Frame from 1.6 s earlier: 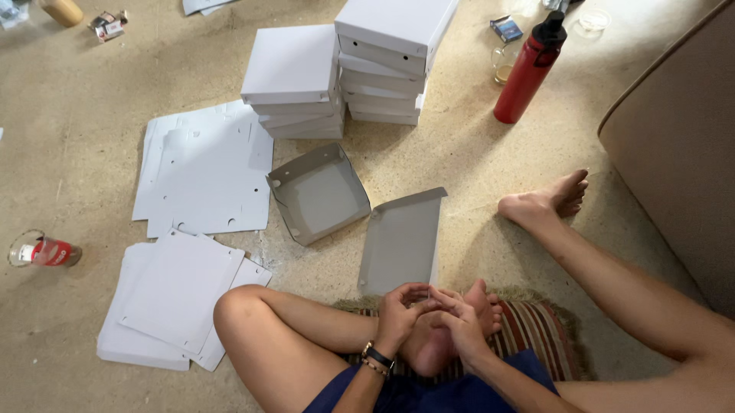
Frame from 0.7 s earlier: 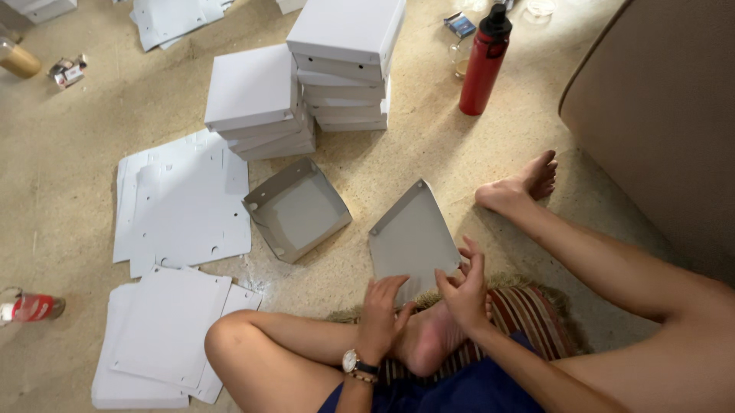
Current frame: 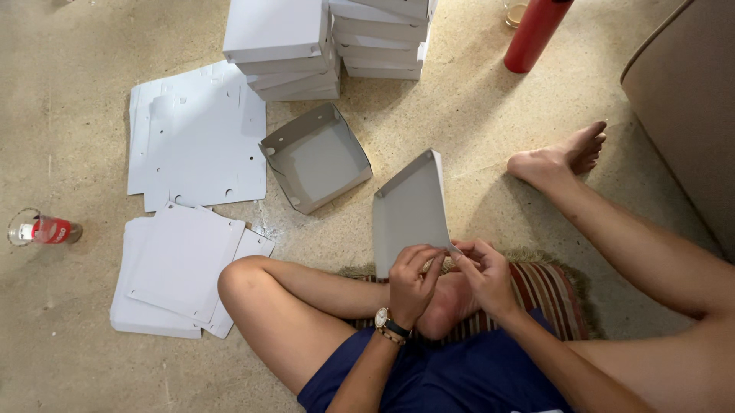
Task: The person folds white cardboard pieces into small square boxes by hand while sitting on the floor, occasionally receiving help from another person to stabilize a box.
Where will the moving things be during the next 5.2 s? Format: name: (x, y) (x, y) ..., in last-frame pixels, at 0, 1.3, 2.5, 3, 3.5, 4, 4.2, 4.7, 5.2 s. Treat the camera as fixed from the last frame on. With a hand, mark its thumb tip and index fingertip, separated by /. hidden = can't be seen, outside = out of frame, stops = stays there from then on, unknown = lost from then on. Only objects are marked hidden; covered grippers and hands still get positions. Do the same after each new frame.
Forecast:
white cardboard box lid: (411, 216) (404, 204) (392, 216) (398, 214) (400, 214) (393, 218) (393, 218) (401, 213) (396, 221)

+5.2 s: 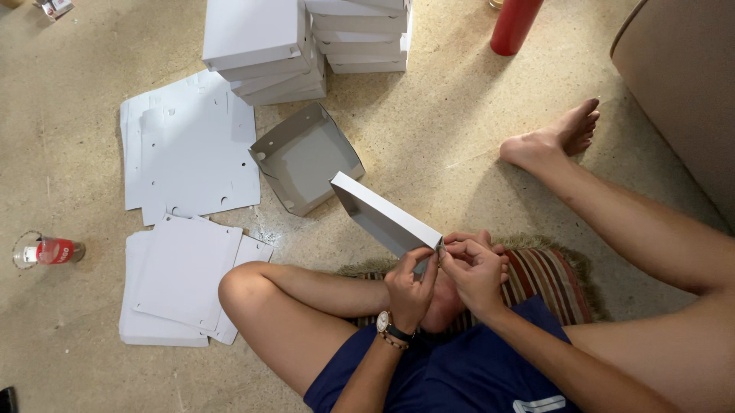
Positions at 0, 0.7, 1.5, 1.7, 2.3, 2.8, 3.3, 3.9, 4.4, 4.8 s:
white cardboard box lid: (385, 217) (386, 214) (372, 230) (370, 231) (368, 235) (365, 244) (381, 212) (379, 214) (382, 212) (390, 207)

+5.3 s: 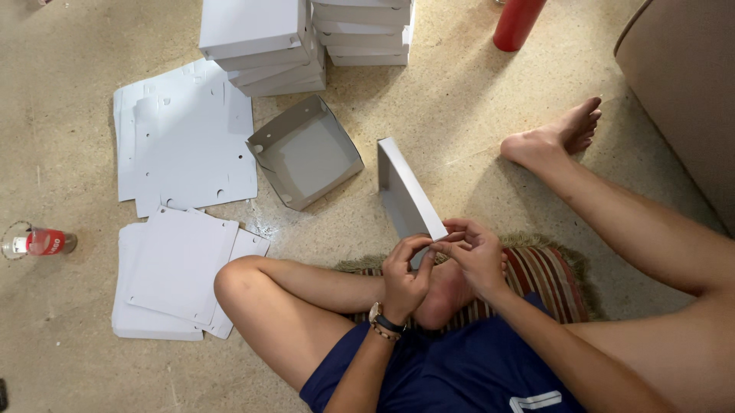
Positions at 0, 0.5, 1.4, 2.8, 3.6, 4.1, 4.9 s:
white cardboard box lid: (407, 195) (398, 202) (389, 189) (295, 153) (309, 177) (315, 196) (326, 199)
left hand: (435, 248)/(432, 239) (426, 253)/(422, 240) (336, 243)/(326, 224) (274, 192)/(268, 194) (274, 203)/(275, 208) (266, 175)/(266, 177) (274, 176)/(274, 178)
right hand: (429, 247)/(443, 224) (433, 250)/(444, 227) (445, 202)/(439, 196) (325, 141)/(342, 124) (349, 176)/(363, 169) (321, 145)/(326, 138) (337, 145)/(343, 138)

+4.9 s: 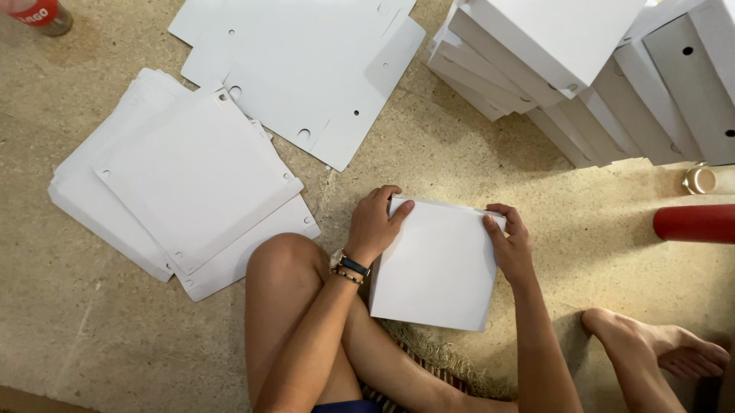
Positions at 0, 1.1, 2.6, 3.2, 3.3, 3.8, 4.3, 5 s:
white cardboard box lid: (436, 263) (434, 269) (445, 252) (436, 200) (434, 204) (435, 206) (453, 231) (459, 261)
left hand: (412, 202)/(399, 193) (418, 207)/(404, 200) (371, 179)/(381, 162) (409, 195)/(373, 159) (414, 198)/(377, 165) (413, 195)/(377, 170) (432, 223)/(407, 177) (442, 250)/(433, 183)
right hand: (489, 215)/(494, 208) (483, 229)/(489, 223) (497, 292)/(509, 246) (492, 241)/(492, 244) (488, 243)/(489, 246) (479, 244)/(480, 245) (497, 234)/(509, 221) (522, 271)/(543, 242)

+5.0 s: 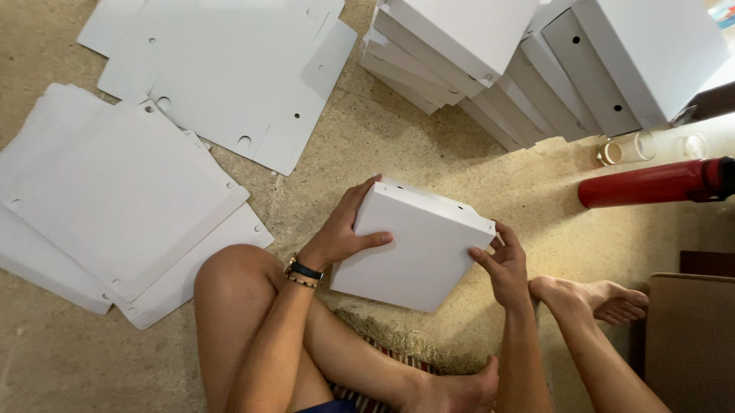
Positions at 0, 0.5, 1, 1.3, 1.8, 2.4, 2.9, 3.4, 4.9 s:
white cardboard box lid: (411, 248) (408, 262) (405, 264) (405, 267) (416, 269) (488, 296) (482, 246) (485, 221) (452, 267)
cardboard box base with grey interior: (417, 239) (411, 252) hidden hidden hidden (455, 245) stops
left hand: (392, 238)/(378, 175) (390, 229)/(378, 198) (391, 235)/(381, 201) (393, 234)/(383, 201) (387, 217)/(370, 177) (451, 262)/(414, 195) (425, 268)/(427, 245) (436, 284)/(439, 253) (465, 315)/(464, 308)
right hand: (470, 250)/(486, 221) (467, 259)/(479, 242) (475, 253)/(484, 240) (475, 252)/(484, 231) (497, 247)/(498, 221) (512, 373)/(537, 365) (430, 299)/(430, 299) (449, 299)/(454, 302) (485, 325)/(483, 323)

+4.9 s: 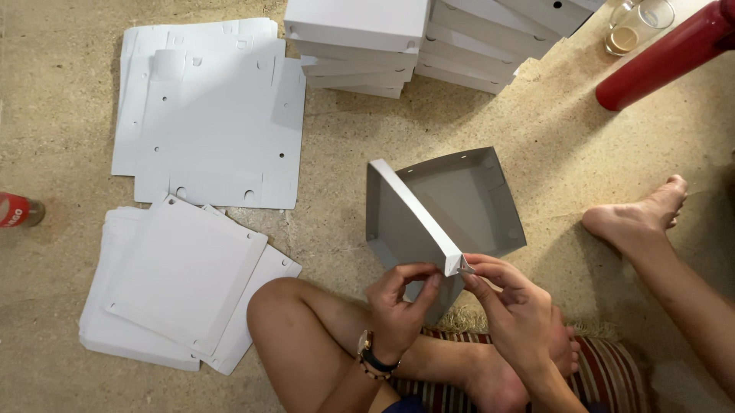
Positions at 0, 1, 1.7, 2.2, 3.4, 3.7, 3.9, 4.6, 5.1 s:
white cardboard box lid: (413, 235) (385, 242) (384, 242) (380, 253) (470, 203) (461, 201) (461, 198) (459, 210) (465, 217)
left hand: (436, 275)/(434, 269) (440, 277)/(440, 275) (438, 276)/(441, 273) (431, 285)/(424, 274) (387, 172)/(385, 164) (381, 170)/(385, 161) (386, 165)/(393, 155) (391, 183)/(383, 193) (420, 252)/(401, 256)
right hand: (468, 277)/(466, 276) (456, 279)/(454, 279) (454, 279)/(449, 269) (436, 298)/(435, 269) (495, 158)/(504, 159) (492, 157)/(500, 158) (492, 155)/(499, 157) (505, 236)/(514, 250) (512, 257)/(518, 261)

